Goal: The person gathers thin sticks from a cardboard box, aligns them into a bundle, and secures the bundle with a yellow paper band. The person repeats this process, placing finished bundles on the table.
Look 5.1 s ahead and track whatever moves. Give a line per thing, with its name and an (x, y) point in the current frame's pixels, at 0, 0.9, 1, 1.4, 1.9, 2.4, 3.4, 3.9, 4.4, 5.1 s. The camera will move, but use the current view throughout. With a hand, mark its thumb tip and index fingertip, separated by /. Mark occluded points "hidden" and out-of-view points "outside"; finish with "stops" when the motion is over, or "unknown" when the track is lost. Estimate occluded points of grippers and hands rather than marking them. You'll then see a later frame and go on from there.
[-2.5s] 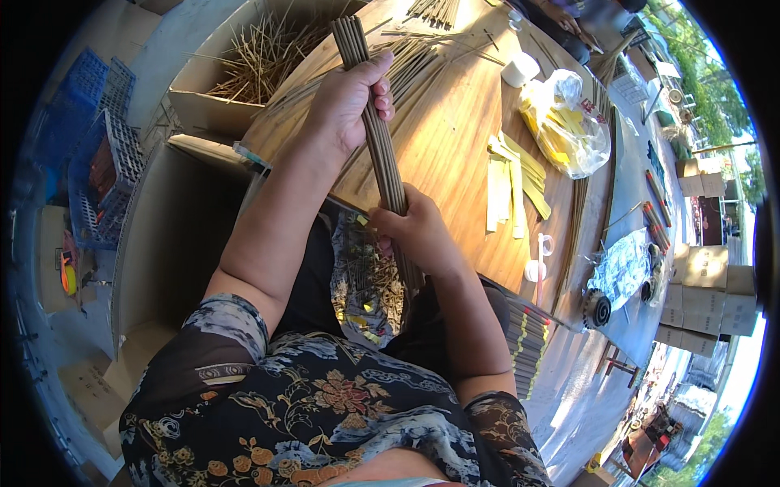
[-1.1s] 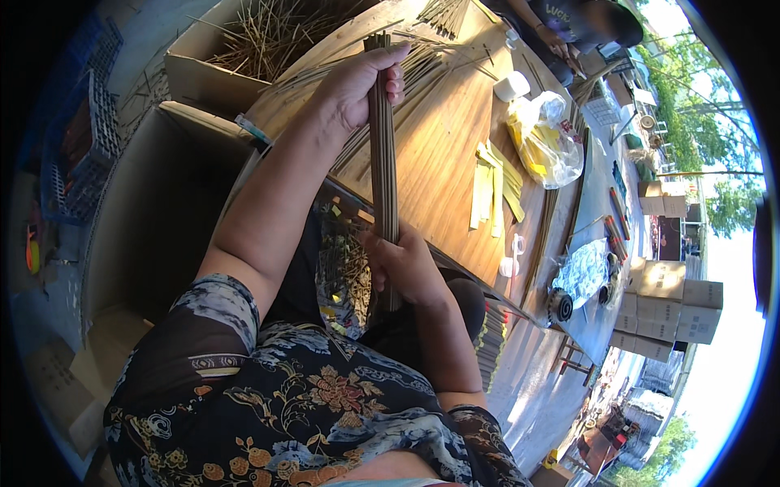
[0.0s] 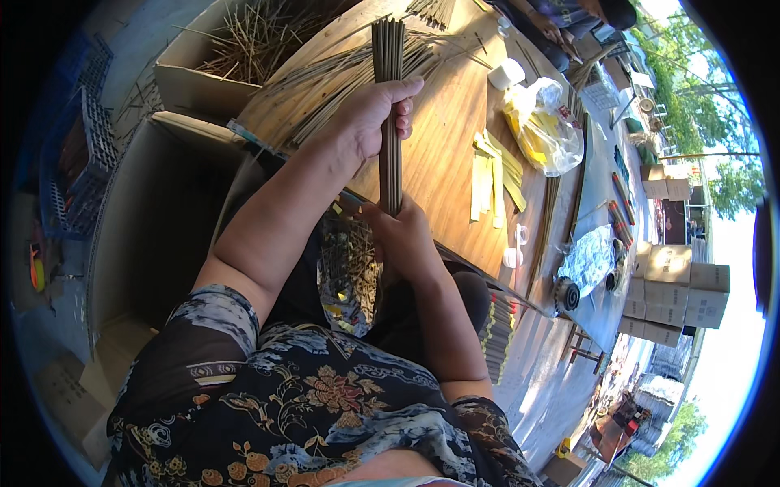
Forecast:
bundle of thin brown sticks: (390, 152) (381, 150) (378, 150) (373, 151) (378, 156) (374, 177) (372, 281) (350, 294) (340, 300) (339, 305)
left hand: (420, 77)/(407, 94) (399, 61)/(389, 78) (396, 61)/(386, 77) (387, 51)/(378, 68) (394, 57)/(377, 75) (370, 38)/(371, 59) (414, 195)/(401, 216) (391, 233)/(368, 245) (368, 243)/(373, 259) (385, 274)/(370, 284)
right hand: (374, 202)/(383, 213) (368, 209)/(380, 222) (370, 206)/(382, 218) (365, 216)/(379, 221) (373, 204)/(384, 213) (362, 239)/(367, 245) (349, 332)/(366, 325) (348, 333)/(367, 326) (338, 342)/(362, 334) (336, 342)/(358, 331)

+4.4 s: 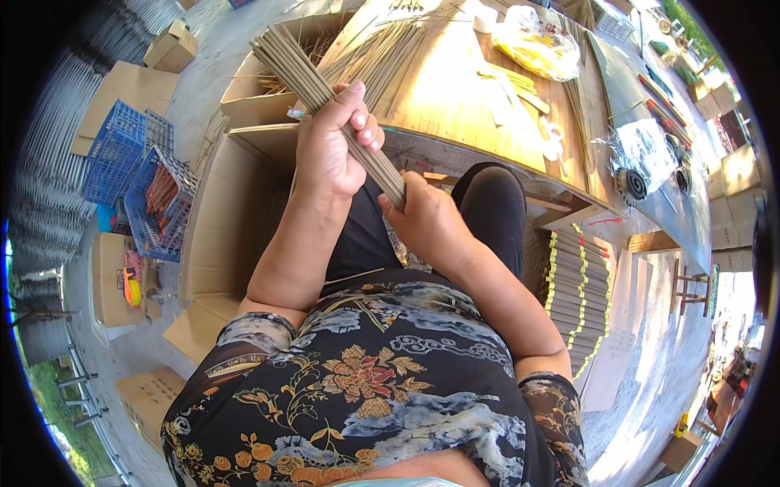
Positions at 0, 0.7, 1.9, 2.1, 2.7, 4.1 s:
bundle of thin brown sticks: (360, 144) (357, 143) (361, 158) (366, 154) (359, 165) (364, 160)
left hand: (352, 83)/(358, 91) (358, 85)/(356, 98) (350, 100)/(369, 104) (371, 97)/(367, 104) (314, 65)/(327, 79) (320, 75)/(338, 89)
right hand: (379, 206)/(403, 204) (377, 207)/(399, 201) (369, 231)/(394, 238) (377, 226)/(389, 221) (367, 218)/(387, 222) (370, 223)/(388, 220)

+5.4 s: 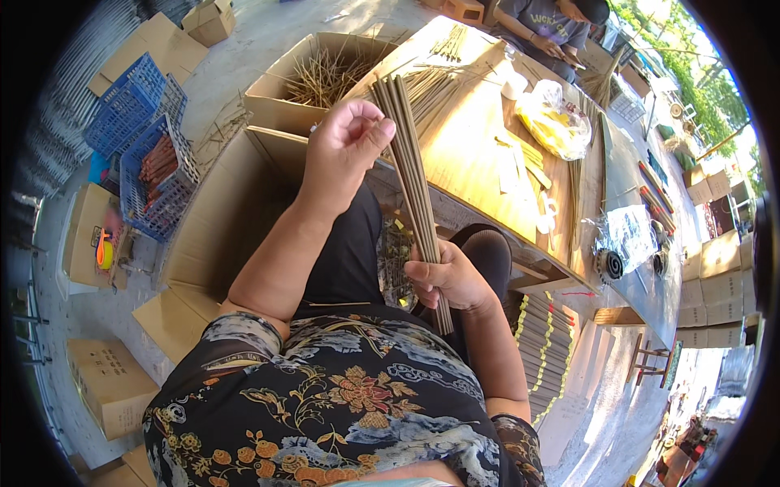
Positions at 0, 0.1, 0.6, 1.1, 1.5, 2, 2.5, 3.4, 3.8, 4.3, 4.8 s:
bundle of thin brown sticks: (417, 197) (415, 199) (438, 187) (411, 182) (420, 197) (409, 201) (403, 202) (381, 179) (379, 173) (356, 158) (328, 145)
single thin brown stick: hidden hidden hidden hidden hidden hidden hidden hidden hidden (377, 196) (455, 143)
left hand: (389, 125)/(384, 118) (389, 111)/(380, 111) (251, 16)/(248, 19) (406, 126)/(429, 132) (440, 144)/(434, 157) (419, 132)/(415, 152) (411, 123)/(403, 146) (389, 127)/(387, 158) (387, 134)/(388, 155) (341, 102)/(348, 130) (301, 93)/(307, 111)
right hand: (409, 269)/(423, 271) (410, 271)/(424, 271) (428, 246)/(446, 250) (414, 239)/(423, 245) (419, 255)/(427, 259) (400, 253)/(410, 262) (390, 260)/(395, 265) (392, 231)/(409, 219) (395, 224)/(409, 222) (407, 236)/(414, 229) (451, 157)/(456, 163)

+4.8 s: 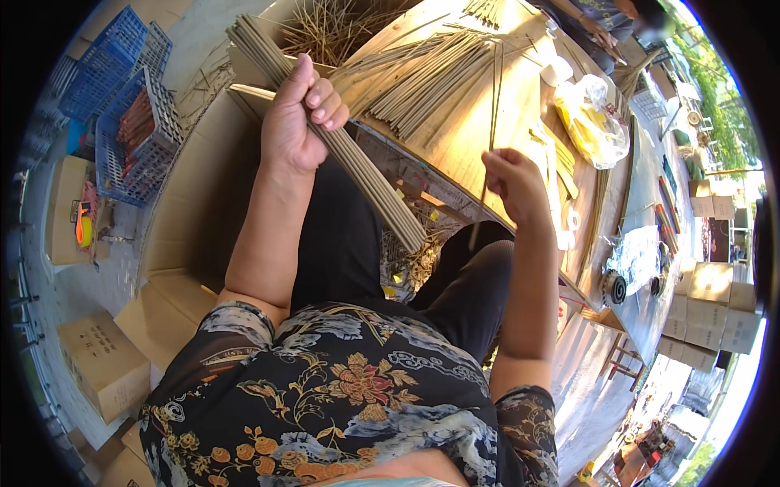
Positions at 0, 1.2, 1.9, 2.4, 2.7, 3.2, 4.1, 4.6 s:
bundle of thin brown sticks: (334, 136) (400, 206) (402, 211) (405, 229) (402, 214) (389, 202) (350, 164) (343, 151)
single thin brown stick: hidden hidden hidden hidden hidden hidden (405, 240) (497, 146)
left hand: (298, 59)/(306, 87) (402, 92)/(404, 131) (403, 83)/(399, 120) (357, 24)/(376, 65) (428, 157)/(423, 190) (406, 153)/(412, 190) (317, 81)/(331, 117) (307, 71)/(316, 108)
right hand: (485, 157)/(488, 163) (385, 265)/(398, 272) (390, 271)/(404, 277) (392, 292)/(405, 295) (390, 272)/(398, 273) (413, 260)/(429, 240) (441, 289)/(446, 277) (487, 157)/(488, 163)

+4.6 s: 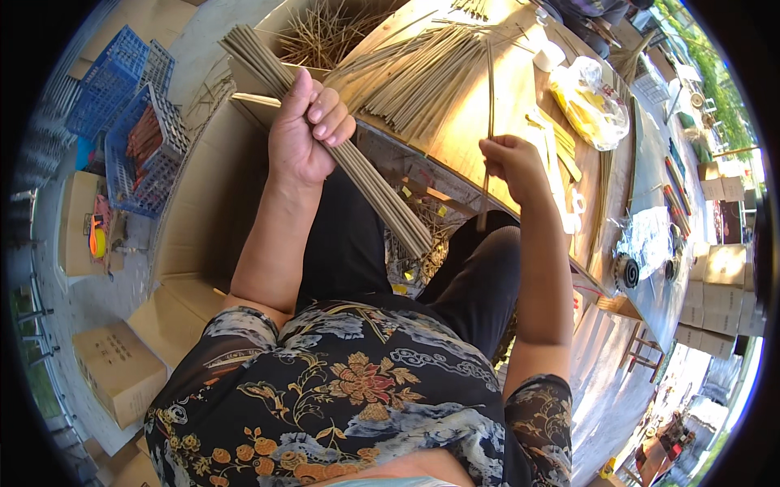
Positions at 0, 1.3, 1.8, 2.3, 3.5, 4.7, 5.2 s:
bundle of thin brown sticks: (334, 142) (382, 172) (370, 174) (362, 166) (325, 142) (298, 114) (291, 124)
small bunch of thin sticks: hidden hidden hidden hidden (409, 225) (457, 107) (457, 107)
left hand: (295, 72)/(304, 104) (360, 65)/(368, 107) (367, 113)/(377, 156) (363, 119)/(376, 161) (273, 66)/(286, 93) (237, 60)/(253, 85) (219, 59)/(241, 85)
right hand: (481, 143)/(484, 149) (376, 242)/(396, 252) (384, 249)/(397, 230) (401, 238)/(418, 223) (445, 264)/(454, 253) (533, 231)/(497, 227) (501, 273)/(502, 261)

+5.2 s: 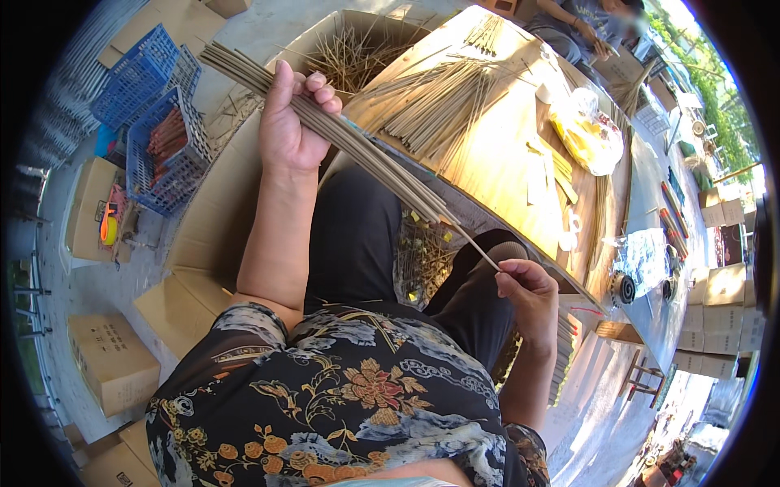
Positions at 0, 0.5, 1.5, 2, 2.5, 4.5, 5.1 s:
bundle of thin brown sticks: (329, 128) (314, 132) (323, 140) (325, 148) (333, 148) (379, 149) (368, 151)
left hand: (276, 64)/(292, 88) (259, 81)/(279, 99) (295, 99)/(315, 111) (275, 95)/(294, 117) (294, 97)/(313, 122) (395, 152)/(394, 168) (368, 131)/(370, 151)
right hand: (501, 276)/(503, 265) (518, 263)/(512, 269) (422, 204)/(427, 203) (485, 180)/(446, 177) (477, 186)/(431, 188) outside outside

